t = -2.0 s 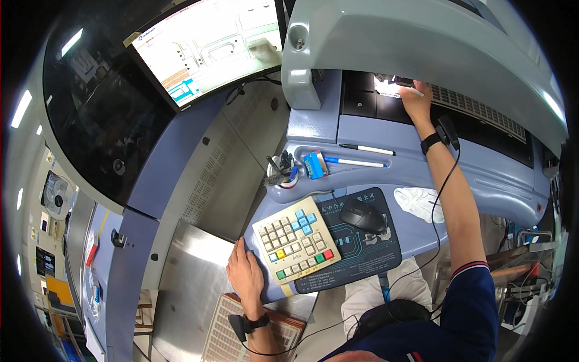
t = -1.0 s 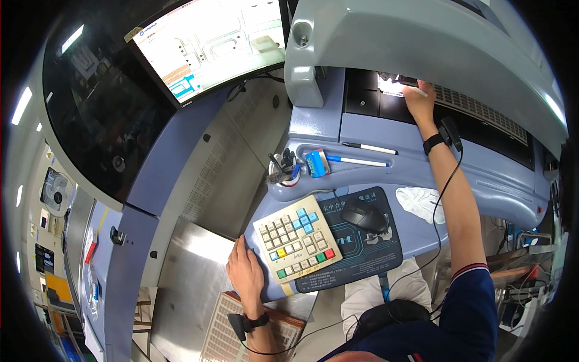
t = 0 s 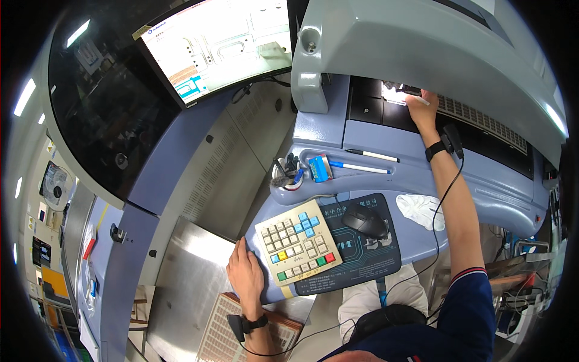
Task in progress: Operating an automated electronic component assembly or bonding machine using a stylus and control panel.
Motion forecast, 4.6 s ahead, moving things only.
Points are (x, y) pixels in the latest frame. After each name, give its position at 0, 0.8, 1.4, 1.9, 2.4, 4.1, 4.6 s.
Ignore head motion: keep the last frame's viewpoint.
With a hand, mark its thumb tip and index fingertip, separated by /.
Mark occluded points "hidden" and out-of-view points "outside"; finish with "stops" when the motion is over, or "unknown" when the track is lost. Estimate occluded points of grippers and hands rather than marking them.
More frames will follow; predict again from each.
white pen-shaped stylus knife: (420, 100) (414, 236) (413, 232) (411, 235) (427, 229) (418, 77) (420, 76)
right hand: (411, 93)/(416, 85) (399, 231)/(393, 215) (396, 228)/(396, 221) (396, 227)/(399, 227) (408, 220)/(405, 220) (413, 77)/(421, 66) (415, 76)/(423, 66)

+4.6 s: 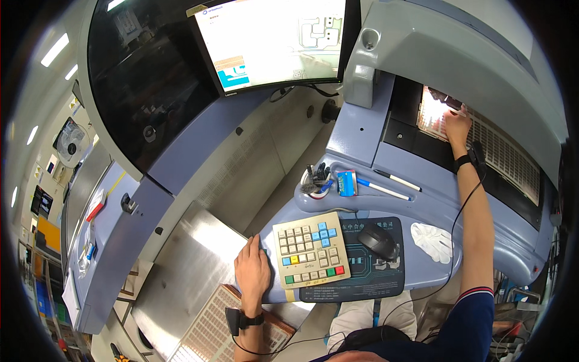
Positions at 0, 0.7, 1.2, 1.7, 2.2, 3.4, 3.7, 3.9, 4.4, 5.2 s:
white pen-shaped stylus knife: (453, 111) (454, 112) (458, 112) (456, 113) (461, 114) (460, 114) (460, 113) (460, 113) (461, 114) (468, 113)
right hand: (449, 110)/(458, 102) (450, 110)/(454, 108) (450, 108)/(454, 111) (449, 109)/(454, 107) (451, 108)/(455, 110) (448, 109)/(454, 112) (450, 108)/(456, 112) (449, 110)/(455, 113) (449, 108)/(456, 116) (452, 111)/(461, 114)

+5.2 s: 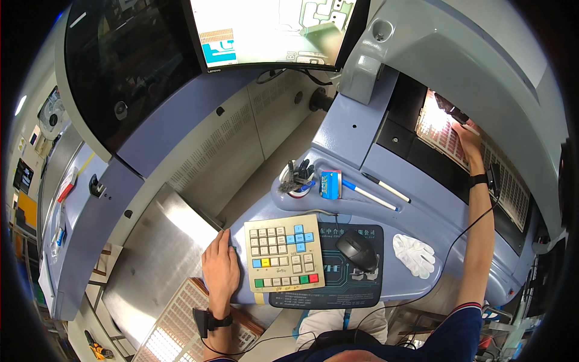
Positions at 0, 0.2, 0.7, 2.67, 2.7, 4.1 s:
white pen-shaped stylus knife: (470, 129) (471, 129) (468, 133) (371, 252) (371, 252) (474, 112)
right hand: (453, 123)/(462, 127) (453, 123)/(463, 128) (458, 119)/(463, 120) (450, 216)/(461, 200) (436, 229)/(447, 212) (463, 103)/(461, 104)

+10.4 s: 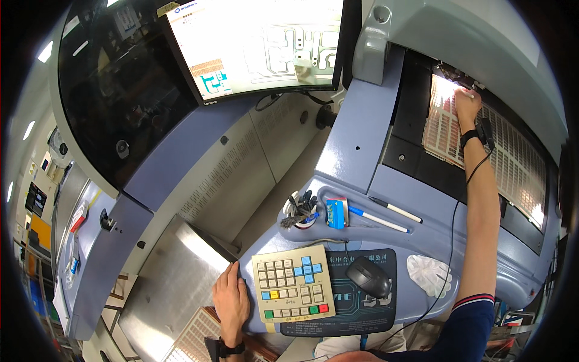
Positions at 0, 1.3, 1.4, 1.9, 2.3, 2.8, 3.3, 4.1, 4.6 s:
white pen-shaped stylus knife: (470, 95) (469, 94) (469, 93) (465, 147) (442, 227) (430, 290) (426, 292) (418, 283) (416, 284)
right hand: (462, 89)/(462, 95) (461, 88)/(462, 96) (462, 89)/(463, 98) (463, 89)/(468, 86) (424, 214)/(418, 181) (418, 280)/(408, 276) (416, 282)/(407, 280) (405, 278)/(406, 278) (403, 279)/(403, 279)

